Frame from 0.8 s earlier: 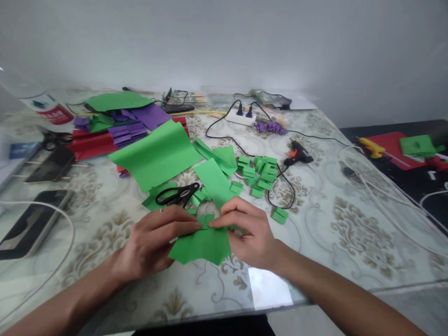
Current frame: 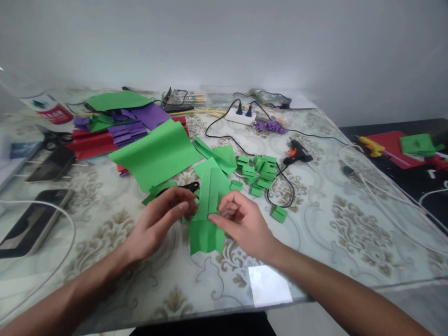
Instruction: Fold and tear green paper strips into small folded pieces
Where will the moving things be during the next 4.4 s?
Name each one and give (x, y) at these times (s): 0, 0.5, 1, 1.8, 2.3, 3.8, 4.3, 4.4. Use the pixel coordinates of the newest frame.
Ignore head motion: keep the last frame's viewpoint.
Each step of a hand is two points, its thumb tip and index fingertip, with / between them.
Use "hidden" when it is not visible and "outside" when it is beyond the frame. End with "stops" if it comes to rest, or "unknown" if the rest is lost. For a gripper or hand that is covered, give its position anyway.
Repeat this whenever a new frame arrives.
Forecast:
green folded paper strip: (208, 217) (207, 217) (210, 218) (215, 224) (213, 225) (210, 222) (207, 220) (207, 220)
left hand: (188, 203)/(195, 204) (203, 215)/(197, 225) (203, 223)/(204, 210) (203, 228)/(204, 220) (204, 226)/(206, 218) (203, 218)/(199, 228) stops
right hand: (207, 217)/(222, 213) (205, 218)/(220, 210) (205, 219)/(218, 205) (203, 222)/(221, 224) (202, 222)/(217, 221) (202, 221)/(222, 220) (204, 218)/(215, 214) (204, 213)/(214, 215)

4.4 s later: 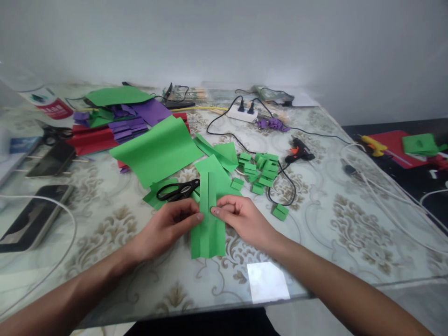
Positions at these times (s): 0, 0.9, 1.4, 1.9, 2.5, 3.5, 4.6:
green folded paper strip: (208, 217) (201, 221) (199, 222) (197, 218) (194, 229) (195, 230) (202, 231)
left hand: (205, 213)/(198, 223) (207, 218)/(212, 213) (205, 218)/(207, 216) (205, 213)/(204, 217) (201, 225)/(198, 230) (201, 223)/(199, 229) (204, 227)/(204, 236)
right hand: (205, 210)/(215, 212) (202, 221)/(208, 223) (202, 220)/(209, 229) (200, 229)/(211, 229) (201, 232)/(208, 231) (200, 228)/(213, 234) (199, 225)/(209, 228)

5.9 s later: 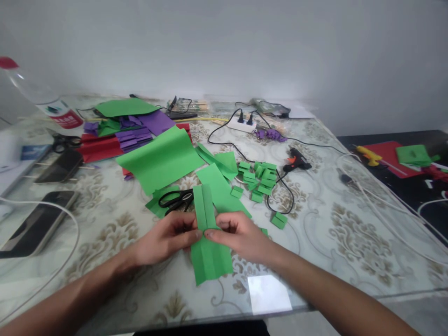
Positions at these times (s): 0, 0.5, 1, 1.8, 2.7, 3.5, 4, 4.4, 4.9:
green folded paper strip: (209, 236) (214, 224) (209, 227) (201, 225) (207, 219) (205, 216) (201, 212) (207, 226) (207, 231)
left hand: (203, 232)/(199, 243) (196, 227)/(184, 237) (203, 225)/(194, 235) (188, 216)/(197, 221) (205, 226)/(208, 231) (202, 215)/(197, 229) (200, 214)/(188, 226) (205, 228)/(186, 235) (205, 228)/(198, 227)
right hand: (200, 235)/(230, 236) (207, 220)/(236, 227) (203, 224)/(226, 234) (220, 206)/(220, 204) (204, 221)/(213, 231) (204, 227)/(207, 234) (207, 222)/(218, 230) (225, 198)/(228, 197) (209, 225)/(208, 218)

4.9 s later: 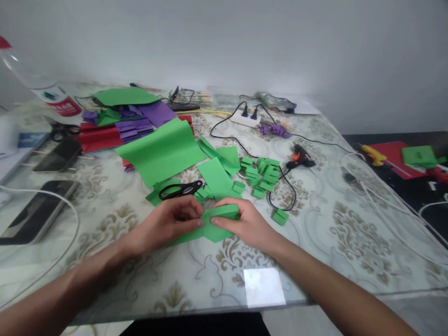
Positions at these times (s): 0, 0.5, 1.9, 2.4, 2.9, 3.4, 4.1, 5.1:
left hand: (205, 222)/(199, 221) (204, 220)/(202, 220) (204, 226)/(202, 236) (206, 226)/(203, 231) (204, 222)/(202, 230) (206, 222)/(201, 232) (204, 219)/(200, 226) (203, 219)/(198, 230)
right hand: (210, 219)/(209, 212) (214, 215)/(211, 213) (209, 218)/(212, 217) (207, 223)/(209, 219) (208, 220)/(209, 217) (208, 217)/(213, 220) (211, 213)/(214, 215) (213, 218)/(216, 219)

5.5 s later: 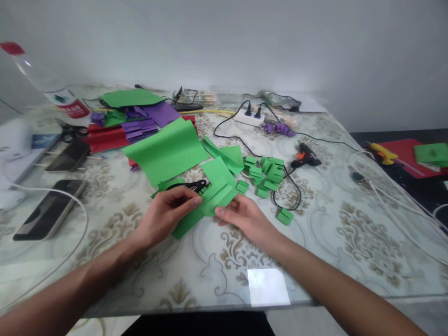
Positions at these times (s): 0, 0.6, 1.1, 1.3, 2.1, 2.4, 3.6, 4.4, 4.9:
green folded paper strip: (205, 204) (214, 211) (210, 221) (210, 220) (216, 224) (220, 232) (209, 219) (211, 199) (222, 204)
left hand: (202, 200)/(199, 206) (212, 222)/(206, 230) (206, 210)/(203, 210) (205, 210)/(201, 208) (198, 205)/(207, 208) (197, 208)/(208, 213) (208, 215)/(206, 218) (203, 198)/(199, 202) (210, 213)/(208, 217)
right hand: (211, 215)/(215, 204) (209, 219)/(220, 212) (210, 227)/(218, 224) (212, 219)/(219, 214) (218, 205)/(211, 218) (213, 217)/(210, 232) (213, 223)/(217, 219) (218, 205)/(221, 207) (212, 211)/(221, 218)

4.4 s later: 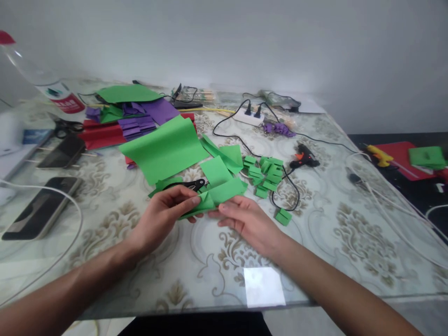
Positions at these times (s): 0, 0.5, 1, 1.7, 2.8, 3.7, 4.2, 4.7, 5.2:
green folded paper strip: (210, 199) (221, 204) (219, 209) (219, 213) (214, 219) (219, 214) (217, 211) (219, 208) (226, 198)
left hand: (202, 198)/(198, 201) (209, 213)/(207, 216) (207, 211)/(207, 217) (208, 213)/(205, 220) (209, 213)/(203, 222) (212, 218)/(207, 228) (211, 215)/(204, 226) (212, 222)/(202, 235) (212, 222)/(204, 237)
right hand: (217, 206)/(221, 207) (211, 211)/(220, 218) (211, 214)/(233, 228) (206, 220)/(222, 227) (205, 220)/(213, 229) (208, 214)/(229, 226) (208, 220)/(214, 225) (212, 212)/(222, 221) (218, 202)/(222, 208)

